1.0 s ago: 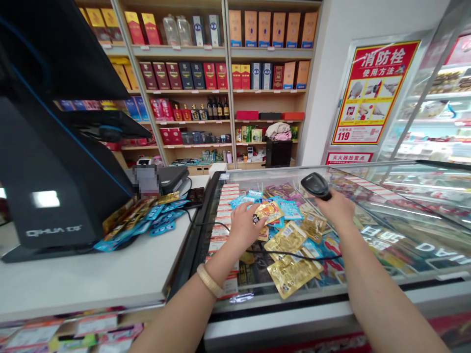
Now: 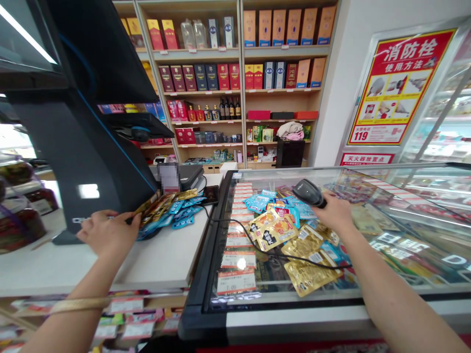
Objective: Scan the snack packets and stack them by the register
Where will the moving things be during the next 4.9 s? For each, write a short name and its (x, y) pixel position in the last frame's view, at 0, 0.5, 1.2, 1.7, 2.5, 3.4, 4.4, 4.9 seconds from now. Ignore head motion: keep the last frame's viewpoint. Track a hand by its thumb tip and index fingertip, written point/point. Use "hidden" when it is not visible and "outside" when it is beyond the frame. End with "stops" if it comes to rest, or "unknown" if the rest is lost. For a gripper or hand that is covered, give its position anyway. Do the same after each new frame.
black handheld barcode scanner: (308, 193) (307, 192) (294, 201) (290, 205) (319, 189) (309, 194) (302, 198) (301, 195)
gold snack packet: (144, 208) (157, 182) (249, 193) (255, 198) (269, 217) stops
gold snack packet: hidden hidden hidden hidden hidden (173, 198) (161, 183) (236, 187)
left hand: (142, 213)/(132, 220) (148, 195)/(142, 201) (245, 207)/(238, 209) (249, 211)/(243, 212) (254, 219)/(258, 219) (185, 200)/(183, 193) (141, 196)/(145, 196) (234, 197)/(227, 200)
right hand: (310, 205)/(315, 201) (311, 203)/(312, 198) (296, 214)/(296, 210) (293, 217)/(292, 213) (320, 202)/(323, 197) (314, 207)/(313, 200) (309, 209)/(307, 205) (303, 208)/(301, 205)

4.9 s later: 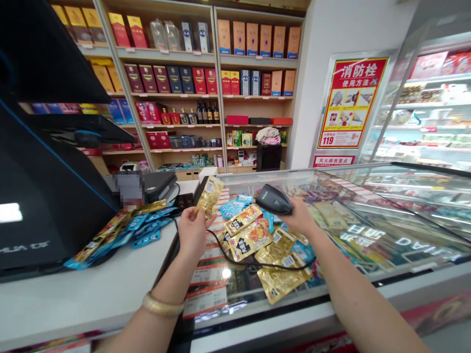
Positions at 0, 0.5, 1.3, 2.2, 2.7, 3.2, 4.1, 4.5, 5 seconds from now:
black handheld barcode scanner: (274, 200) (264, 207) (298, 189) (287, 193) (283, 194) (281, 193) (256, 216) (257, 214) (267, 205)
gold snack packet: (209, 196) (226, 201) (246, 215) (228, 223) stops
gold snack packet: hidden hidden (109, 231) hidden hidden (144, 198) (216, 211) stops
left hand: (205, 207)/(197, 211) (218, 214)/(208, 216) (228, 225)/(229, 224) unknown
right hand: (276, 213)/(274, 210) (268, 221)/(270, 220) (299, 199)/(303, 197) (289, 205)/(292, 199) (287, 206)/(289, 201) (284, 206)/(283, 200) (262, 229)/(259, 221) (262, 228)/(260, 221) (271, 217)/(271, 214)

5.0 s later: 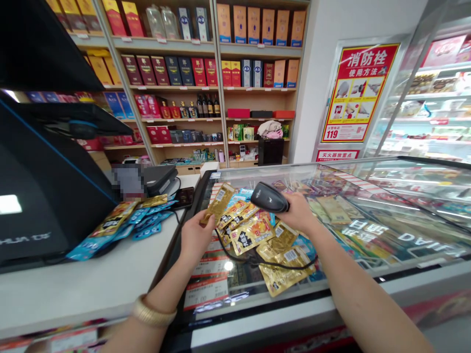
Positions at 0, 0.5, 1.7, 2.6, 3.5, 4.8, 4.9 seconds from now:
black handheld barcode scanner: (269, 198) (290, 186) (282, 194) (270, 196) (264, 202) (280, 193) (279, 193)
gold snack packet: (218, 204) (245, 213) (243, 217) stops
gold snack packet: (116, 219) (116, 219) (101, 210) (222, 196) (226, 199) (223, 215) (220, 216)
left hand: (214, 217)/(214, 213) (237, 230)/(240, 214) (91, 228)/(97, 219) (213, 206)/(219, 202) (218, 208)/(223, 203) (232, 223)/(227, 206) (227, 220)/(221, 204)
right hand: (272, 211)/(273, 207) (291, 199)/(294, 193) (286, 205)/(287, 197) (271, 209)/(272, 206) (263, 215)/(269, 211) (284, 203)/(283, 199) (282, 204)/(282, 201)

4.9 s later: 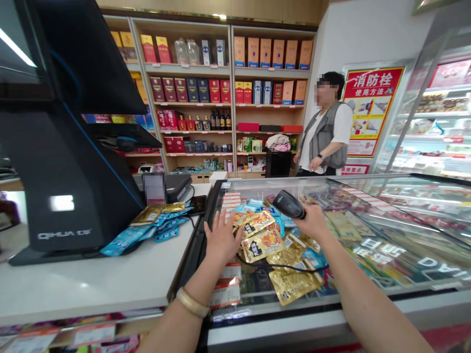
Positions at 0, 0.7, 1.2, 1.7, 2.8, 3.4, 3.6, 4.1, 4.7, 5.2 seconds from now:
black handheld barcode scanner: (288, 205) (282, 210) (279, 211) (279, 210) (272, 218) (292, 202) (289, 204) (282, 210) (280, 216) (272, 218)
gold snack packet: (147, 215) (149, 214) (147, 216) (167, 196) (233, 198) (249, 216) stops
gold snack packet: (174, 208) (174, 208) (174, 208) (174, 208) (174, 208) (174, 208) (174, 208) (174, 208) (197, 194) (220, 204)
left hand: (239, 228)/(234, 213) (147, 220)/(136, 217) (147, 221)/(133, 224) (163, 207)/(158, 208) (236, 213)/(229, 214) (240, 218)/(236, 212) (213, 210)/(207, 201) (180, 203)/(177, 199) (201, 204)/(194, 198) (219, 218)/(216, 209)
right hand: (292, 216)/(292, 213) (288, 221)/(284, 217) (283, 222)/(283, 219) (281, 222)/(281, 216) (277, 229)/(278, 225) (295, 212)/(295, 209) (293, 215)/(292, 211) (287, 221)/(286, 220) (281, 225)/(283, 223) (273, 230)/(275, 225)

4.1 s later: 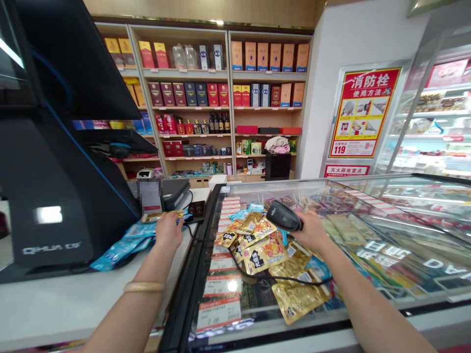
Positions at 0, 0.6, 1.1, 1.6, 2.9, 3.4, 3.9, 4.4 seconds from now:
black handheld barcode scanner: (283, 216) (282, 222) (273, 225) (272, 225) (284, 216) (277, 222) (261, 237) (257, 238)
gold snack packet: (171, 216) (194, 201) (219, 211) (223, 212) (243, 227) stops
blue snack packet: hidden hidden hidden hidden (155, 226) (190, 213) (211, 220) (211, 220)
left hand: (177, 210)/(174, 206) (199, 211)/(192, 205) (219, 225)/(215, 216) (221, 226)/(217, 219) (166, 229)/(146, 226) (200, 222)/(175, 195) (216, 236)/(208, 207) (216, 236)/(209, 206)
right hand: (289, 227)/(288, 226) (284, 231)/(285, 229) (275, 238)/(277, 232) (275, 238)/(277, 233) (287, 227)/(286, 223) (277, 233)/(281, 230) (269, 249)/(266, 240) (264, 252)/(266, 245)

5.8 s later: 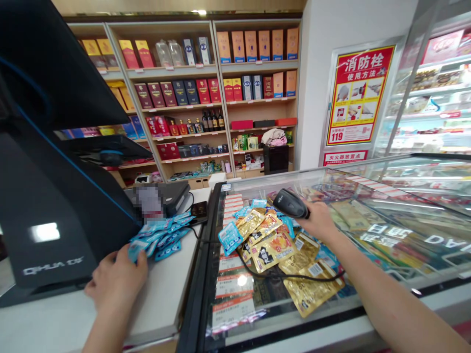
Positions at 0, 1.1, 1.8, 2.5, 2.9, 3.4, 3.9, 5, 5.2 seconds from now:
black handheld barcode scanner: (291, 204) (283, 214) (275, 224) (292, 201) (297, 197) (292, 202) (290, 205) (272, 230) (271, 231)
blue snack packet: (144, 246) (218, 206) (224, 211) (240, 217) (258, 255) stops
blue snack packet: hidden hidden hidden hidden hidden (160, 224) hidden (209, 215) (209, 215)
left hand: (146, 249)/(136, 247) (224, 212)/(225, 202) (228, 217)/(229, 205) (230, 215)/(227, 209) (252, 224)/(252, 211) (199, 215)/(196, 207) unknown
right hand: (296, 216)/(294, 211) (282, 226)/(288, 221) (280, 236)/(280, 230) (293, 214)/(294, 210) (300, 210)/(300, 205) (298, 215)/(295, 207) (295, 218)/(295, 214) (276, 243)/(278, 236) (277, 243)/(278, 236)

